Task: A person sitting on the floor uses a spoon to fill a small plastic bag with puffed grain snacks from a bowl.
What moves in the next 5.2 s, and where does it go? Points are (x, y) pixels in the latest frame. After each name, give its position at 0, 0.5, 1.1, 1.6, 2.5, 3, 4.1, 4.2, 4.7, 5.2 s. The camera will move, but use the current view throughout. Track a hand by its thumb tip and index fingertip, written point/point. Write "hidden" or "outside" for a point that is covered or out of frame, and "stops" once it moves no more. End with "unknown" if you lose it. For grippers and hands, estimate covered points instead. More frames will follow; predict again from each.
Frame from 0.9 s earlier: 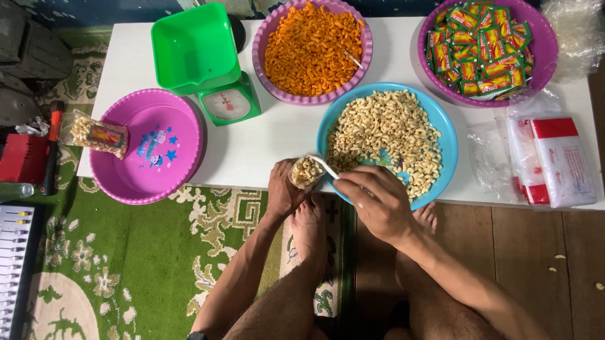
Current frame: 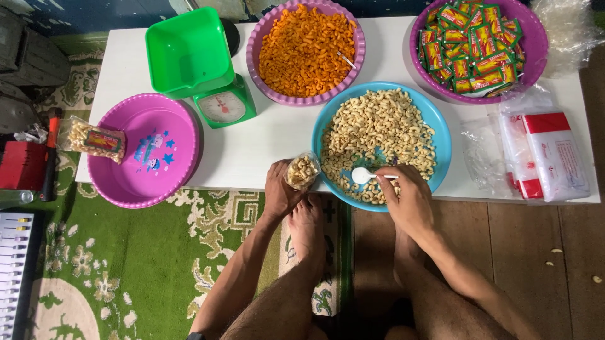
white plastic spoon: (372, 176) (365, 182) (369, 178) (376, 172) (362, 156) (319, 170) (356, 158) (374, 158) (375, 169) (373, 169)
right hand: (380, 177)/(377, 175) (374, 184)/(370, 181) (380, 176)/(376, 173) (391, 173)/(388, 168) (381, 160)/(378, 155) (339, 184)/(328, 186) (368, 172)/(361, 170) (382, 165)/(379, 161) (385, 170)/(381, 167) (385, 172)/(382, 167)

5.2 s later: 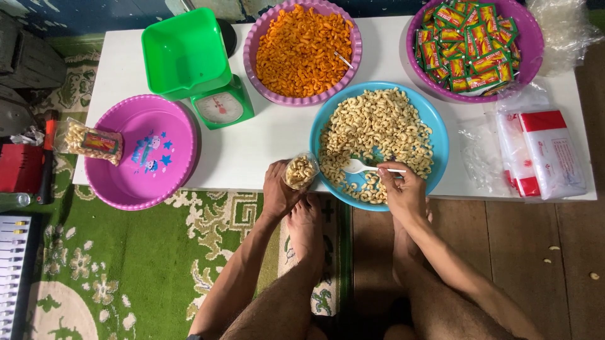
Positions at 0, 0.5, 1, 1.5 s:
right hand: (382, 171)/(379, 166) (387, 168)/(384, 163) (394, 167)/(393, 162) (392, 169)/(390, 165)

